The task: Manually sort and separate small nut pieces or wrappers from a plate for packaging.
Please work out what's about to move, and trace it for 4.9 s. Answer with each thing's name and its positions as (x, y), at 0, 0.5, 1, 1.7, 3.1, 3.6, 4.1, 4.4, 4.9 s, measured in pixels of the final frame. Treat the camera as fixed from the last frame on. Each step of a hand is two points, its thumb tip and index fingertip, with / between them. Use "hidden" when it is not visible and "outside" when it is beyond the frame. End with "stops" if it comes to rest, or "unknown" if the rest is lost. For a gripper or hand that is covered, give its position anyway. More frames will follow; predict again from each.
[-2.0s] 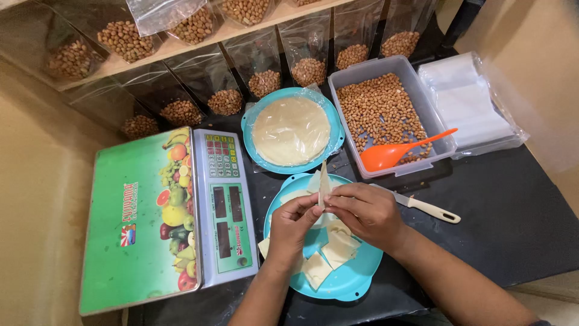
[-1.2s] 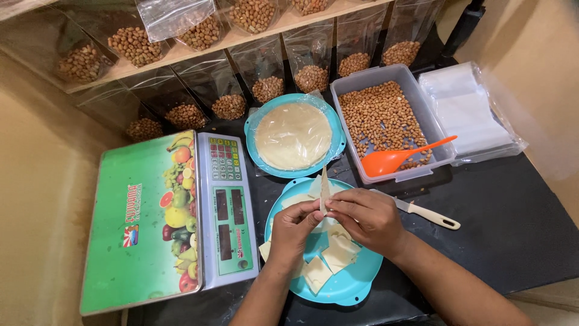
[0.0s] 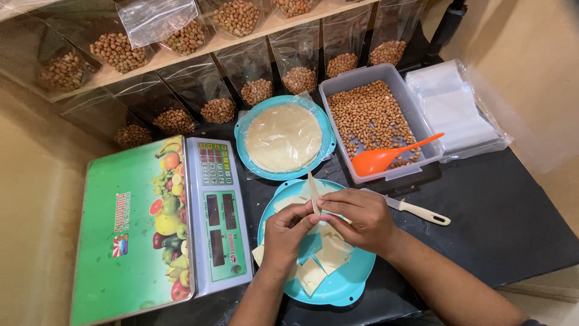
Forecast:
left hand: (316, 218)/(316, 206) (315, 217)/(316, 206) (315, 217)/(315, 208) (304, 208)/(303, 199) (316, 221)/(314, 208) (316, 221)/(316, 210) (317, 223)/(317, 212) (322, 227)/(318, 214) (318, 221)/(316, 216)
right hand: (324, 217)/(322, 204) (320, 224)/(321, 205) (320, 220)/(320, 207) (324, 213)/(326, 186) (322, 220)/(321, 207) (323, 217)/(322, 209) (323, 218)/(325, 211) stops

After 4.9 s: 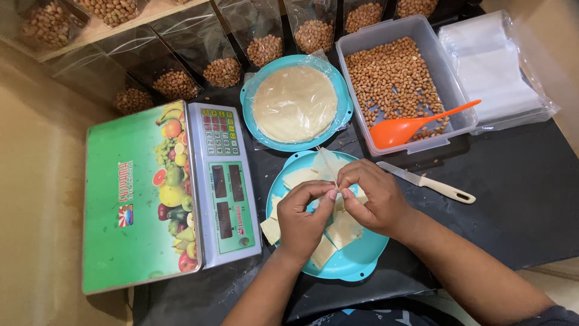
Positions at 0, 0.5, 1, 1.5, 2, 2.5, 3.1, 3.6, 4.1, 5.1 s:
triangular pastry wrapper piece: (329, 168) (332, 170) (368, 147) hidden hidden hidden hidden hidden hidden hidden
wedge-shaped stack of pastry wrappers: hidden hidden hidden (304, 180) (305, 176) (324, 187) (295, 165) (321, 172) (330, 179) (334, 179)
left hand: (333, 193)/(332, 188) (318, 186)/(318, 185) (277, 181)/(283, 179) (297, 192)/(293, 174) (309, 190)/(295, 169) (310, 192)/(318, 189) (291, 174)/(283, 155) (318, 185)/(309, 163) (337, 196)/(321, 172) (321, 184)/(320, 180)
right hand: (342, 192)/(346, 185) (357, 172)/(355, 172) (387, 152)/(381, 152) (345, 179)/(347, 178) (333, 195)/(331, 177) (338, 187)/(341, 175) (336, 188)/(339, 184) (350, 176)/(345, 178) (347, 188)/(348, 185) (346, 184)/(350, 181)

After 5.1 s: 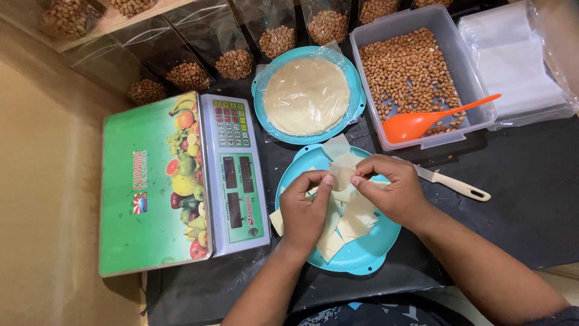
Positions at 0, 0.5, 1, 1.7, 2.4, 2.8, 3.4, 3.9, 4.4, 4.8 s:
wedge-shaped stack of pastry wrappers: (344, 174) (348, 168) (355, 155) (346, 172) (340, 174) (340, 175) (339, 172) stops
left hand: (330, 179)/(329, 175) (286, 163)/(293, 163) (310, 170)/(288, 143) (338, 184)/(340, 174) (334, 184)/(336, 176) (334, 185)/(330, 173) (337, 186)/(328, 180) (337, 186)/(319, 190) (338, 187)/(322, 191) (336, 187)/(324, 179)
right hand: (356, 180)/(361, 177) (372, 162)/(372, 164) (382, 155)/(379, 157) (347, 185)/(356, 169) (346, 189)/(346, 173) (347, 191)/(347, 177) stops

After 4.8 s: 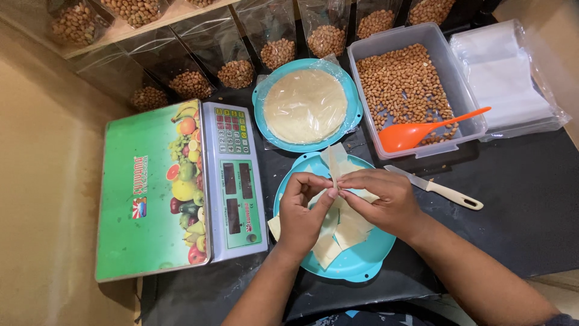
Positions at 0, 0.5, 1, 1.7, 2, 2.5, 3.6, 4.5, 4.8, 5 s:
wedge-shaped stack of pastry wrappers: (334, 177) (335, 175) (337, 175) (356, 173) (366, 158) hidden hidden hidden hidden hidden
square stack of pastry wrappers: hidden hidden hidden hidden hidden hidden hidden (337, 169) (328, 179) (326, 170)
left hand: (334, 192)/(322, 184) (333, 191)/(325, 185) (338, 194)/(324, 191) (292, 179)/(282, 174) (278, 171)/(266, 167) (316, 190)/(315, 175) (337, 255)/(336, 231) (323, 187)/(315, 166) (317, 174)/(322, 167) (317, 176)/(317, 171)
right hand: (344, 194)/(344, 183) (344, 195)/(343, 183) (347, 188)/(348, 184) (377, 161)/(373, 164) (389, 154)/(385, 157) (342, 184)/(344, 174) (367, 245)/(347, 221) (343, 183)/(334, 155) (333, 195)/(325, 167) (331, 182)/(326, 157)

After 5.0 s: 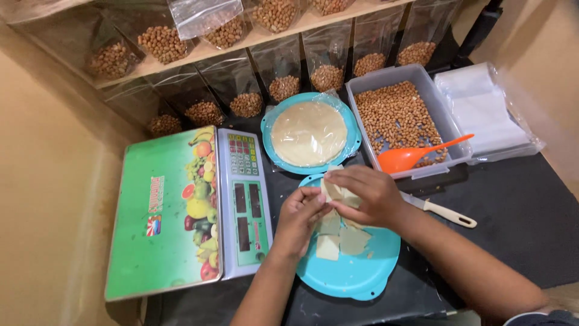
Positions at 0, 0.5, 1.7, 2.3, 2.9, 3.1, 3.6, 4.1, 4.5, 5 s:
square stack of pastry wrappers: (329, 191) (328, 190) (327, 197) (302, 184) (331, 189) (328, 191) (325, 191) (325, 191) (329, 189) (330, 189)
left hand: (320, 197)/(320, 193) (329, 203)/(324, 194) (322, 202)/(322, 208) (297, 191)/(299, 197) (326, 203)/(326, 196) (325, 202)/(322, 194) (325, 201)/(321, 191) (324, 201)/(321, 189) (333, 203)/(328, 191) (333, 202)/(330, 191)
right hand: (334, 201)/(330, 177) (338, 197)/(335, 186) (340, 197)/(342, 196) (357, 210)/(356, 205) (338, 200)/(334, 183) (337, 207)/(334, 191) (337, 207)/(329, 192) (338, 208)/(330, 193) (338, 198)/(336, 196) (339, 195)/(336, 192)

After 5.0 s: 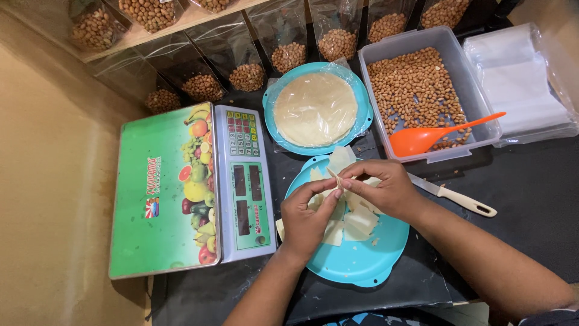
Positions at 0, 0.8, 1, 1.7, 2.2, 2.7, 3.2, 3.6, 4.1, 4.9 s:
square stack of pastry wrappers: (336, 177) (334, 182) (334, 183) (313, 164) (331, 181) (334, 184) (334, 180) (356, 161) (372, 150) (356, 157)
left hand: (339, 192)/(336, 180) (334, 189)/(332, 185) (329, 188)/(328, 187) (307, 174)/(309, 175) (334, 193)/(335, 188) (333, 193)/(334, 189) (333, 191)/(331, 189) (314, 180)/(316, 181) (312, 179)/(307, 179) (350, 208)/(345, 196)
right hand: (346, 184)/(342, 180) (344, 186)/(343, 182) (345, 181)/(347, 179) (345, 196)/(343, 190) (344, 192)/(340, 179) (345, 195)/(340, 183) (347, 186)/(344, 182) (376, 154)/(373, 157) (388, 143)/(383, 143) (368, 161)/(366, 148)

